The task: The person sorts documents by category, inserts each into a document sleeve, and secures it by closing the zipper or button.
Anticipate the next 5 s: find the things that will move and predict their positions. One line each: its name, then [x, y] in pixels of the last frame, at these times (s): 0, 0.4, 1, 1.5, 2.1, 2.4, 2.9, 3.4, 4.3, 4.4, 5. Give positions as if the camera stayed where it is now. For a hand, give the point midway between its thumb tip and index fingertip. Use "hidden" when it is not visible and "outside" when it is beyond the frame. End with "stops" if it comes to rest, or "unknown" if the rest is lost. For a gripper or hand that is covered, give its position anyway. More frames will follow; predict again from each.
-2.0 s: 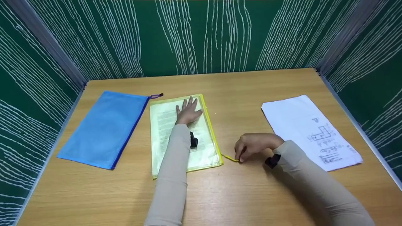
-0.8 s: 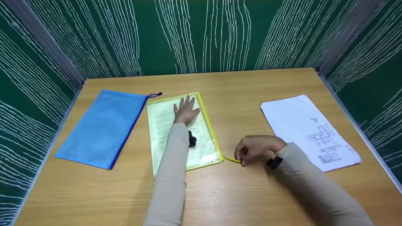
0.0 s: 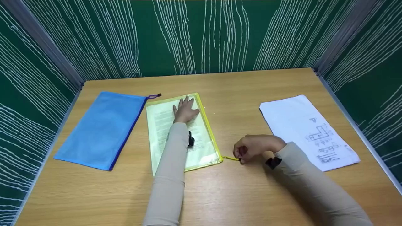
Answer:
yellow translucent zipper document sleeve: [183, 133] [184, 133] [184, 133] [184, 133] [182, 134] [182, 134] [186, 134] [186, 134] [196, 131] [198, 131] [213, 129]
left hand: [204, 103] [203, 102] [186, 99] [165, 103] [158, 110] [158, 111] [163, 115] [163, 116] [174, 110] [176, 110] [191, 108]
right hand: [247, 160] [244, 150] [234, 123] [227, 112] [220, 112] [218, 114] [216, 117] [216, 117] [227, 117] [230, 116] [245, 117]

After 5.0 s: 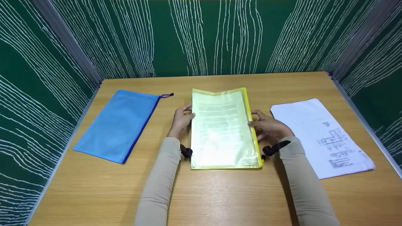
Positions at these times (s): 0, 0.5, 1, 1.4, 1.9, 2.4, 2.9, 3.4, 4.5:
yellow translucent zipper document sleeve: [223, 129] [235, 128] [240, 127] stops
left hand: [202, 108] [212, 107] [217, 109] [219, 109] [219, 107] [217, 107] [200, 104] [172, 105] [155, 116]
right hand: [255, 118] [266, 117] [272, 116] [274, 115] [274, 114] [277, 113] [297, 105] [318, 108] [335, 121]

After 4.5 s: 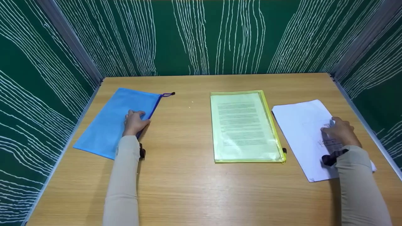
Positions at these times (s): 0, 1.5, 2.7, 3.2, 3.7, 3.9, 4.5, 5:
blue zipper document sleeve: [118, 124] [119, 125] [131, 125] [141, 127] [152, 128] [155, 129] [163, 129] [172, 129]
stack of white papers with technical drawing: [320, 139] [313, 140] [313, 135] [305, 131] [297, 127] [292, 125] [271, 121] [252, 120]
left hand: [156, 115] [156, 115] [168, 115] [178, 117] [188, 116] [190, 115] [195, 113] [203, 112]
right hand: [336, 122] [341, 126] [342, 121] [333, 116] [323, 113] [318, 112] [298, 108] [278, 108]

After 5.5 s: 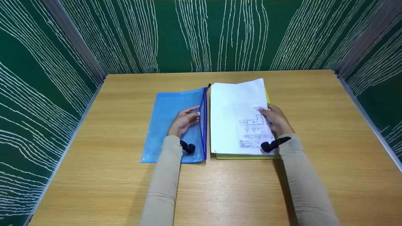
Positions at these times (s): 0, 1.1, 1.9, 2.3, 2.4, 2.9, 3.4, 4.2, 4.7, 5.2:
stack of white papers with technical drawing: [241, 119] [233, 122] [228, 123] [228, 124] [229, 125] [228, 124] [226, 124] [222, 124] [219, 124] [217, 125]
right hand: [268, 106] [259, 108] [251, 109] [255, 112] [256, 113] [254, 113] [248, 112] [240, 113] [235, 114] [230, 115]

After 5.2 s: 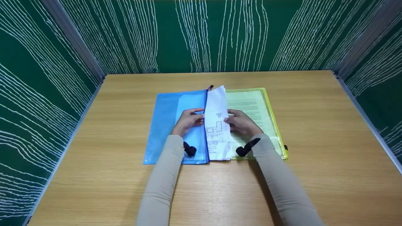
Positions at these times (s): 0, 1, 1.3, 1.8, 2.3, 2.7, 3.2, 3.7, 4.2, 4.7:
stack of white papers with technical drawing: [217, 125] [216, 125] [216, 125] [214, 124] [211, 125] [209, 126] [205, 127] [196, 127] [187, 127] [185, 127]
right hand: [230, 115] [232, 113] [231, 113] [227, 113] [224, 114] [221, 114] [218, 115] [215, 117] stops

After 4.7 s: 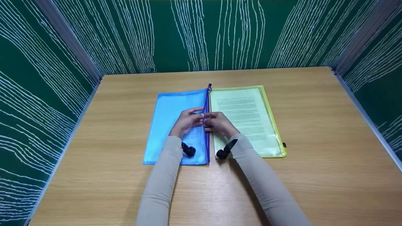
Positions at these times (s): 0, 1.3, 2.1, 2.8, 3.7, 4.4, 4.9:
left hand: [212, 110] [207, 102] stops
right hand: [212, 117] [227, 101] [222, 88] [214, 87] [224, 91] [225, 98] [225, 100]

